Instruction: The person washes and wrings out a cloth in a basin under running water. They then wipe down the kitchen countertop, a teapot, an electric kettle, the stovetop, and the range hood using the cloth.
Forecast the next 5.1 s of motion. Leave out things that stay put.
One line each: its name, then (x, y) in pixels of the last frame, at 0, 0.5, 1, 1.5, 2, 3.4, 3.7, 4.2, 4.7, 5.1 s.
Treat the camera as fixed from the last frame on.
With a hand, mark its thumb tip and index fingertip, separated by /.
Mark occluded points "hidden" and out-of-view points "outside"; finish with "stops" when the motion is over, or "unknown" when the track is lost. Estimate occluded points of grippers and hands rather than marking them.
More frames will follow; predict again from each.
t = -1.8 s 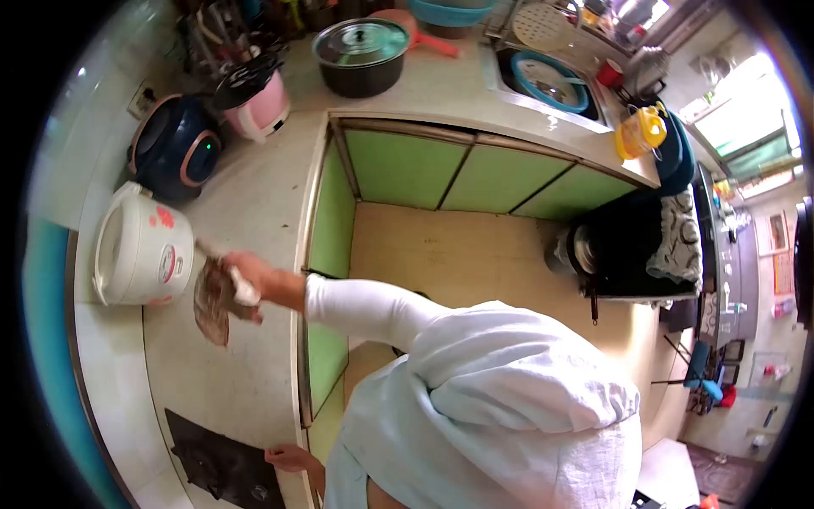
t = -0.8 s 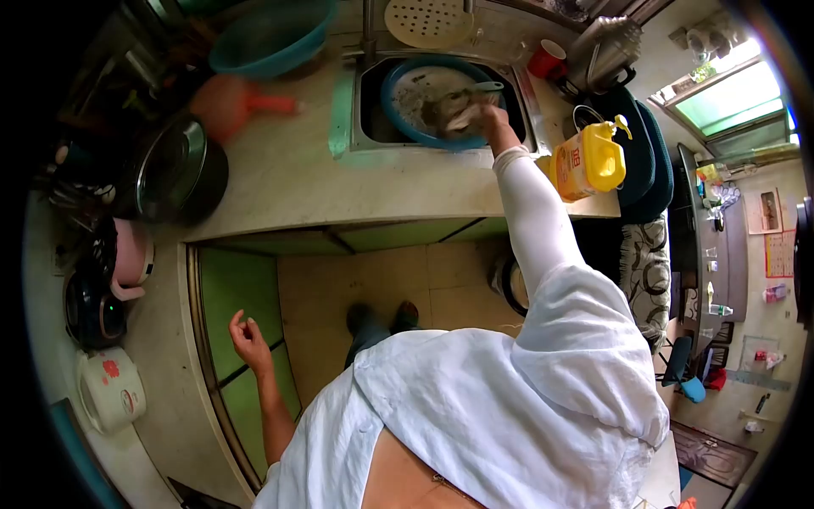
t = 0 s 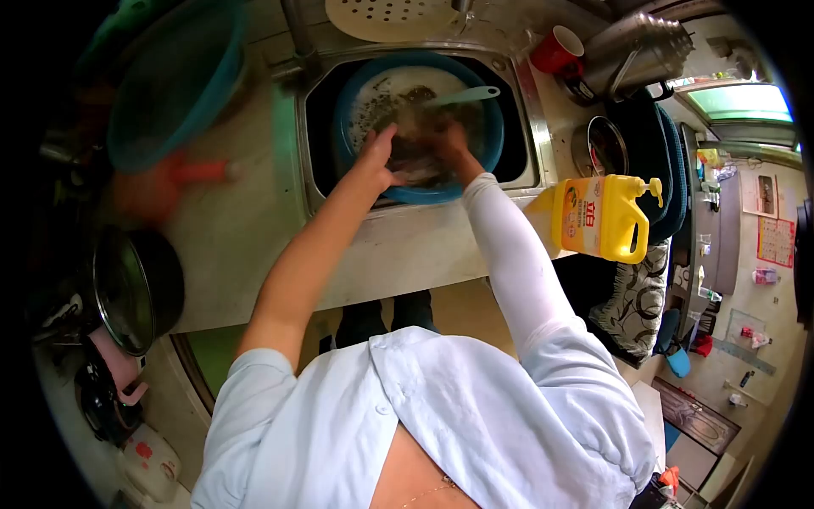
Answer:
brownish-gray cleaning cloth: (417, 153) (416, 137) (399, 142) (415, 148) (394, 136) (414, 151) (412, 150) (409, 148) (397, 138) (402, 150)
left hand: (396, 121)/(392, 129) (408, 117)/(420, 115) (394, 117)/(408, 120) (389, 123)/(385, 125) (399, 121)/(413, 114) (399, 108)/(396, 96) (418, 134)/(420, 131) (389, 123)/(385, 120) (391, 127)/(397, 126) (385, 122)/(388, 123)
right hand: (420, 134)/(431, 119) (408, 133)/(414, 118) (398, 138)/(401, 126) (415, 129)/(421, 117) (391, 142)/(391, 123) (439, 130)/(440, 122) (411, 120)/(410, 110) (435, 125)/(445, 123) (396, 131)/(398, 118) (410, 133)/(415, 121)

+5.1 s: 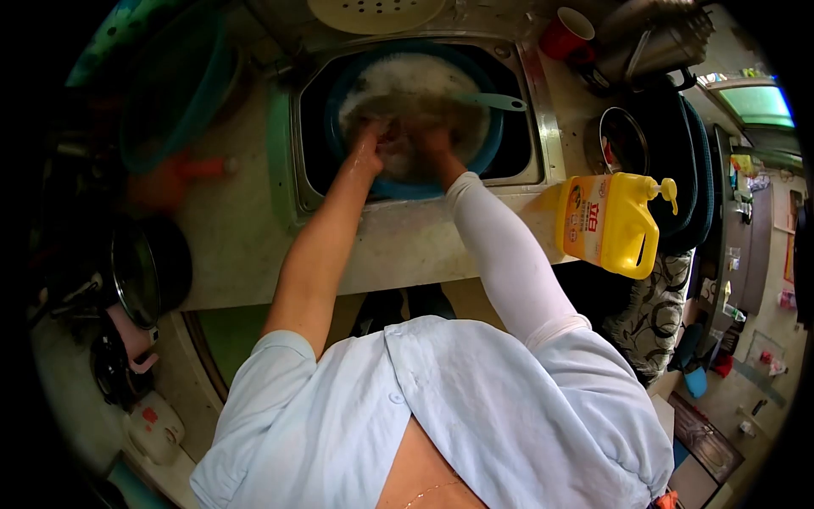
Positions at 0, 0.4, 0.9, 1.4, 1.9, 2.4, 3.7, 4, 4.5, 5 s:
brownish-gray cleaning cloth: (398, 143) (370, 131) (400, 139) (395, 132) (381, 131) (403, 143) (405, 139) (408, 107) (403, 101) (418, 75)
left hand: (379, 115)/(383, 116) (381, 116)/(391, 117) (384, 117)/(394, 121) (389, 118)/(398, 118) (379, 102)/(394, 103) (386, 116)/(388, 118) (382, 133)/(388, 125) (361, 108)/(356, 97) (400, 107)/(398, 94) (386, 87)/(412, 79)
right hand: (407, 125)/(412, 113) (362, 134)/(369, 118) (399, 123)/(392, 121) (395, 118)/(399, 106) (376, 137)/(378, 116) (412, 115)/(418, 105) (425, 140)/(421, 125) (452, 122)/(440, 103) (384, 122)/(393, 82) (409, 63)/(414, 46)

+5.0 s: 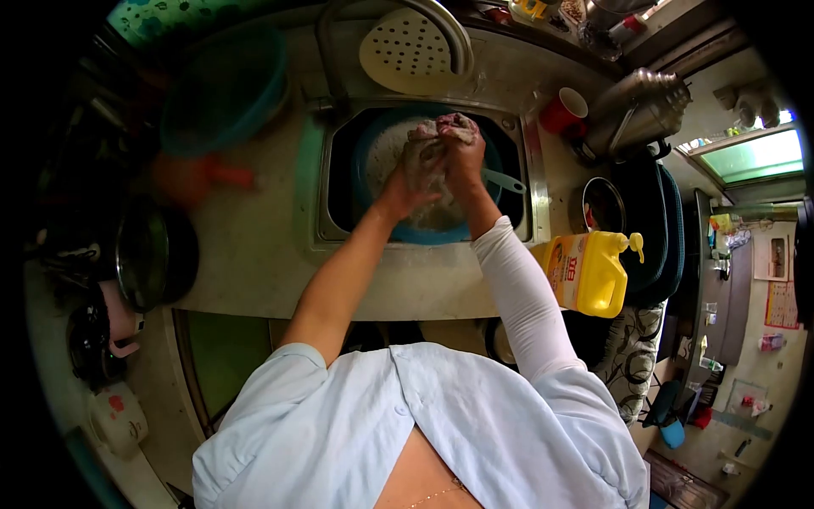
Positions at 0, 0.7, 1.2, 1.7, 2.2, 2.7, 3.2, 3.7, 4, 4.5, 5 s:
brownish-gray cleaning cloth: (439, 137) (415, 167) (441, 161) (429, 154) (315, 71) (460, 190) stops
translucent blue plastic basin: (224, 89) (224, 89) (224, 89) (224, 89) (224, 89) (227, 93) (278, 181) (437, 160) (445, 161) (432, 156) (438, 159)
left hand: (419, 145)/(438, 141) (421, 166)/(432, 161) (434, 151)/(446, 156) (443, 171)/(443, 161) (327, 93)/(312, 68) (201, 136)/(206, 140) (226, 249)/(234, 241) (305, 103)/(311, 84) (294, 107)/(301, 92) (451, 96)/(464, 98) (479, 57)/(487, 70)
right hand: (439, 128)/(444, 114) (461, 145)/(447, 132) (432, 142)/(431, 143) (421, 137)/(423, 131) (447, 130)/(449, 132) (429, 177)/(429, 170) (375, 220)/(355, 225) (475, 219)/(469, 216) (479, 218)/(473, 218) (465, 223)/(461, 217) (471, 224)/(466, 220)

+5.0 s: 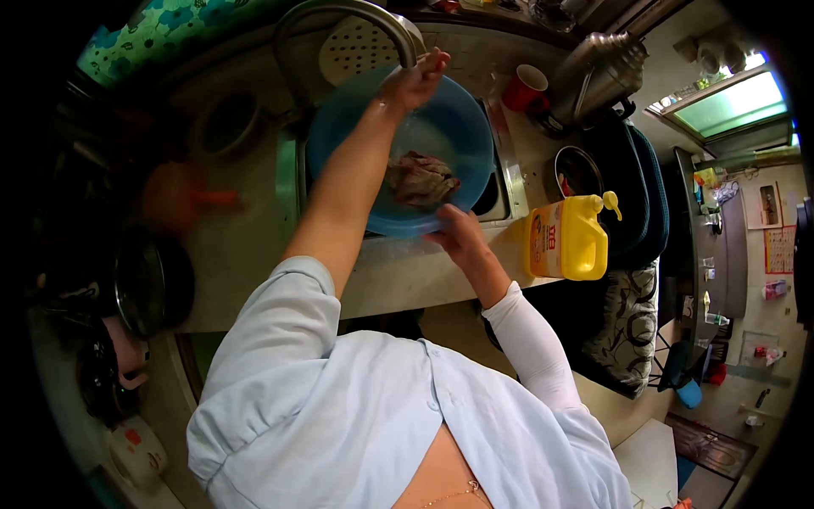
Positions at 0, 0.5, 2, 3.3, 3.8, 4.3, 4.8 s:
brownish-gray cleaning cloth: (421, 179) (421, 179) (421, 179) (418, 141) (402, 125) (416, 115) (407, 143)
translucent blue plastic basin: (401, 150) (413, 132) (402, 129) (395, 125) (392, 122) (401, 125) (399, 132)
left hand: (426, 48)/(435, 59) (340, 108)/(344, 82) (358, 170)/(356, 168) (356, 173)/(352, 167) (359, 170)/(356, 164) (367, 174)/(362, 170) (365, 180)/(363, 175)
right hand: (440, 207)/(436, 204) (460, 182)/(459, 177) (468, 158)/(481, 148) (398, 131)/(414, 117) (393, 128)/(398, 106) (406, 116)/(407, 102) (465, 159)/(472, 153)

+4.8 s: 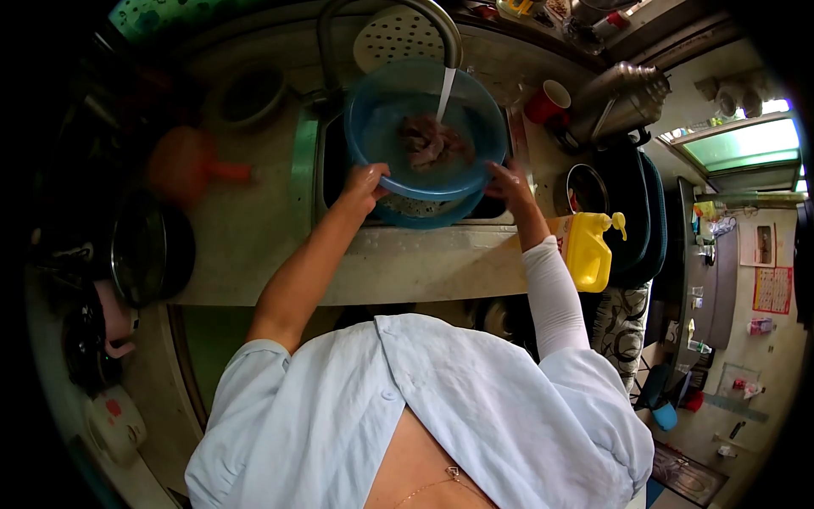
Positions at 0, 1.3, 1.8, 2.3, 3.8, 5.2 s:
brownish-gray cleaning cloth: (434, 140) (443, 168) (430, 142) (410, 152) (440, 149) (427, 155)
translucent blue plastic basin: (426, 129) (435, 159) stops
left hand: (388, 170)/(385, 165) (437, 202)/(452, 183) (432, 108)/(428, 118) (435, 129)/(433, 125) (447, 143)/(453, 125) (378, 119)/(388, 105)
right hand: (487, 164)/(492, 159) (471, 207)/(472, 207) (473, 209)/(474, 206) (476, 209)/(475, 205) (477, 215)/(478, 207) (473, 208)/(475, 200)

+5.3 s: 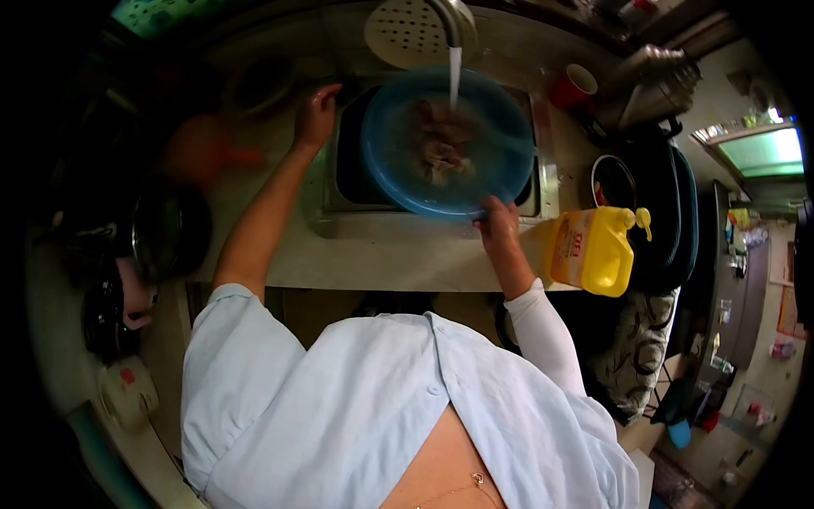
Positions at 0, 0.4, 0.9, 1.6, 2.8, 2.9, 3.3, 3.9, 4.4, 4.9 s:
translucent blue plastic basin: (448, 143) (447, 143) (433, 147) (293, 231) hidden hidden hidden hidden hidden hidden
metal faucet handle: (329, 85) (329, 88) (321, 96) (300, 121) hidden hidden hidden hidden hidden hidden
left hand: (336, 102)/(342, 88) (306, 86)/(300, 83) (364, 119)/(356, 105) (247, 265)/(231, 239) (385, 351)/(387, 347) (394, 353)/(394, 349) (408, 370)/(409, 358) (417, 355)/(416, 357) (414, 368)/(417, 365) (395, 390)/(395, 391)
right hand: (484, 198)/(488, 189) (485, 198)/(489, 190) (485, 198)/(491, 190) (357, 239)/(355, 231) (458, 390)/(461, 386) (452, 386)/(454, 382) (422, 379)/(427, 372) (431, 372)/(424, 375) (429, 388)/(429, 386) (414, 414)/(416, 413)

